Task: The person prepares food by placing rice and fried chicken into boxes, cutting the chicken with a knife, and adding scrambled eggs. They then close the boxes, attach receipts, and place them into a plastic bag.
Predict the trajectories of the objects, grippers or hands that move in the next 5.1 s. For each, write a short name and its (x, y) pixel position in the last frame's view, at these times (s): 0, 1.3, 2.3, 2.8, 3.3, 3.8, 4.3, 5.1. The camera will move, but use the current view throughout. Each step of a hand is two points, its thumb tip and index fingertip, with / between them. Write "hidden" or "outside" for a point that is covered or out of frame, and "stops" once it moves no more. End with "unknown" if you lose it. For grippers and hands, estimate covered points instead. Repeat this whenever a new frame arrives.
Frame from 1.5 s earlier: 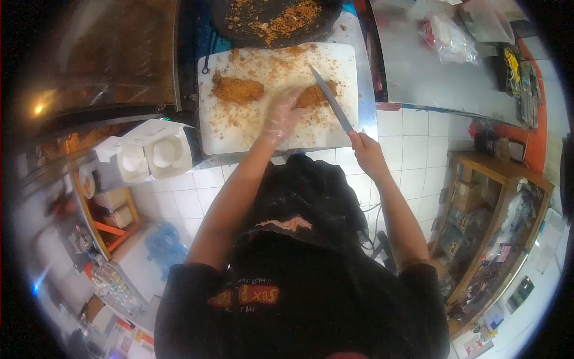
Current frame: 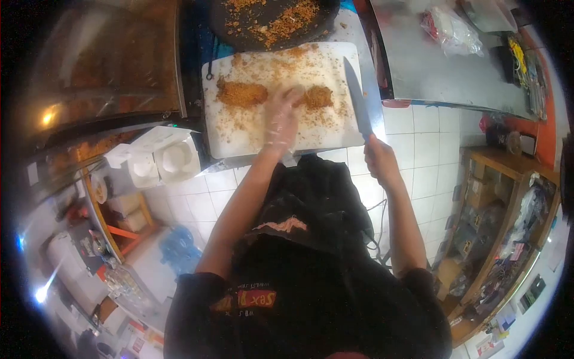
long kitchen knife: (359, 103) hidden (283, 135) (292, 132) (301, 130) (337, 121) (299, 116) (293, 128)
small breaded chicken cutlet: (314, 97) (133, 156) hidden hidden hidden hidden hidden hidden
breaded chicken cutlet: hidden hidden hidden hidden (74, 196) (299, 114) (296, 114) (293, 113)
left hand: (302, 112)/(303, 95) (129, 167)/(133, 140) (33, 130)/(39, 107) unknown
right hand: (373, 135)/(368, 152) (367, 144)/(363, 164) (295, 160)/(297, 178) unknown

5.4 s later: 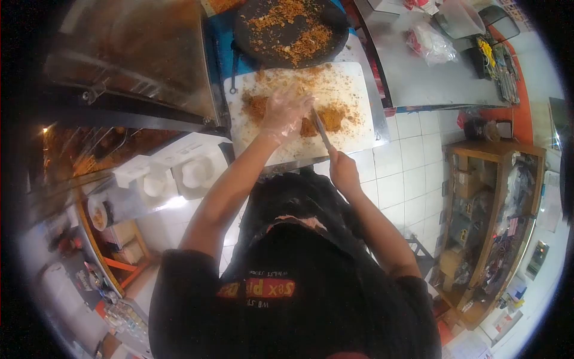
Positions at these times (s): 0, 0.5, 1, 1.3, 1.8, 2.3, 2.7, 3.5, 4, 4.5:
long kitchen knife: (321, 130) (313, 138) (337, 130) (333, 128) (338, 128) (355, 125) (375, 121) (365, 116) (360, 117) (304, 114)
breaded chicken cutlet: (322, 121) (321, 122) (327, 120) (327, 118) (327, 119) (325, 119) (327, 114) (205, 171) (216, 169) (216, 169)
long breaded chicken cutlet: (257, 108) (257, 108) (257, 108) (257, 108) (257, 108) (257, 108) (257, 108) (257, 108) (269, 108) (299, 118)
left hand: (294, 114)/(311, 102) (293, 125)/(303, 112) (319, 120)/(333, 99) (309, 113)/(326, 99) (316, 111)/(333, 100) (316, 137)/(309, 114) (345, 119)/(320, 106) (214, 165)/(202, 166) (273, 128)/(271, 102) (280, 139)/(280, 115)
right hand: (332, 150)/(332, 161) (321, 157)/(326, 167) (346, 152)/(347, 164) (342, 147)/(344, 158) (347, 151)/(350, 163) (368, 147)/(368, 163) (386, 142)/(385, 160) (377, 136)/(377, 154) (372, 142)/(371, 158) (325, 134)/(327, 145)

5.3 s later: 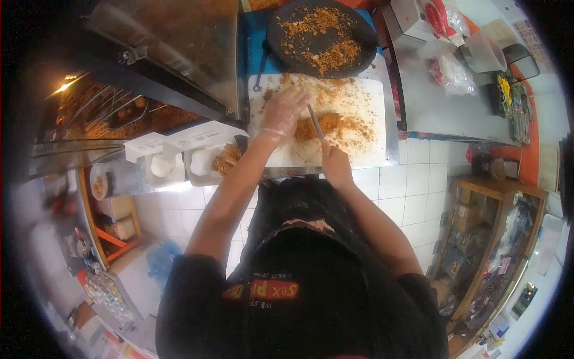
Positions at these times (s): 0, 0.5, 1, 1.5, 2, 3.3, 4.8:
long kitchen knife: (317, 125) (310, 130) (304, 131) (326, 131) (335, 133) (373, 126) (334, 119)
long breaded chicken cutlet: (317, 127) (315, 127) (314, 127) (321, 125) (326, 124) (318, 125) (162, 180)
left hand: (292, 114)/(309, 97) (285, 120)/(299, 104) (283, 121)/(296, 102) (300, 124)/(317, 103) (308, 115)/(329, 104) (344, 120)/(316, 111) (169, 187)/(170, 168)
right hand: (324, 142)/(325, 156) (318, 147)/(320, 161) (314, 148)/(317, 162) (333, 148)/(335, 160) (342, 150)/(344, 164) (385, 147)/(385, 165) (259, 182)/(254, 165)

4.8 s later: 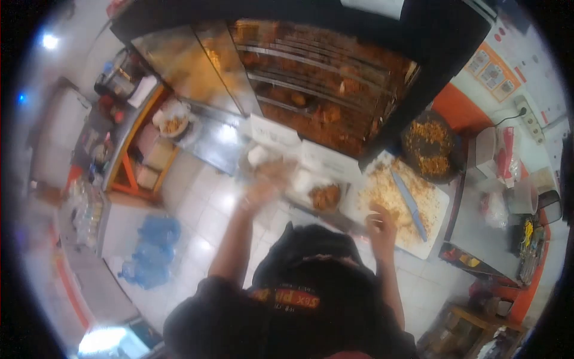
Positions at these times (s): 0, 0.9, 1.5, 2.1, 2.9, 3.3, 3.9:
breaded chicken cutlet: (325, 197) (325, 197) (325, 197) (325, 197) (416, 272) (488, 281) (506, 251)
white takeaway box with rice: (317, 189) (317, 189) (317, 189) (317, 189) (407, 256) (487, 272) (504, 245)
white takeaway box with rice: (265, 161) (265, 161) (265, 161) (267, 165) (361, 221) (487, 251) (499, 232)
printed paper receipt: hidden outside (343, 144) (410, 232) (473, 321) (487, 309) (520, 265)
left hand: (291, 182)/(297, 167) (249, 3)/outside (306, 153)/(309, 150) (297, 170)/(294, 169) (390, 250)/(389, 236) (492, 264)/(492, 258) (506, 242)/(504, 239)
right hand: (369, 223)/(373, 209) (405, 130)/(411, 123) (349, 152)/(352, 144) (394, 236)/(396, 232) (458, 315)/(465, 310) (477, 305)/(482, 304) (511, 266)/(516, 263)

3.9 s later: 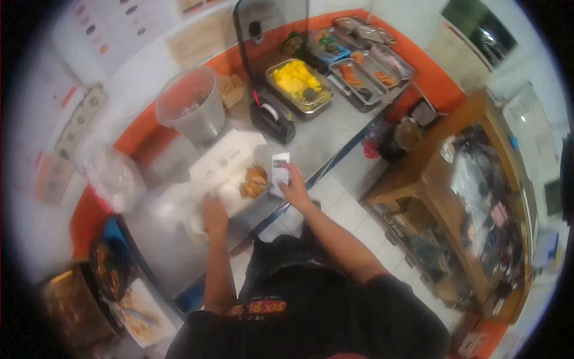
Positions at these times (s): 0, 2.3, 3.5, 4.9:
breaded chicken cutlet: (254, 181) (252, 165) stops
white takeaway box with rice: (240, 186) (244, 168) stops
white takeaway box with rice: (193, 218) (213, 208) stops

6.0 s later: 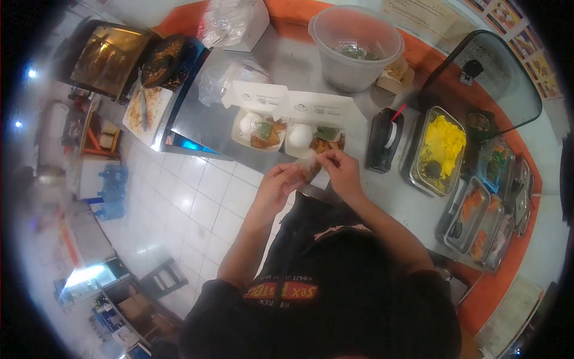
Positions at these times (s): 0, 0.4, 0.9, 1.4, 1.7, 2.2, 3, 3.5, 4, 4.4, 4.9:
small clear sachet: (305, 167) (252, 127) stops
small clear sachet: (311, 162) (319, 126) hidden hidden hidden hidden hidden hidden hidden hidden hidden
small metal scoop: (432, 170) (432, 170) (434, 170) (436, 172) (453, 165) (431, 169) (419, 165) (418, 169) (419, 166) (411, 152) (323, 133)
left hand: (293, 169)/(295, 167) (249, 131)/(248, 131) (279, 139)/(283, 126) (403, 182)/(406, 173) (414, 173)/(413, 154) (414, 175)/(416, 154) (414, 174)/(415, 155) (414, 174)/(414, 156) (418, 173)/(419, 156) (370, 193)/(372, 184) (342, 230)/(347, 229)
right hand: (323, 158)/(323, 159) (327, 129)/(326, 125) (449, 181)/(450, 177) (449, 183)/(449, 181) (459, 175)/(458, 177) (440, 179)/(438, 183) (438, 172)/(434, 178) (428, 176)/(428, 180) (439, 172)/(432, 176) (435, 162)/(427, 165) (337, 148)/(340, 144)

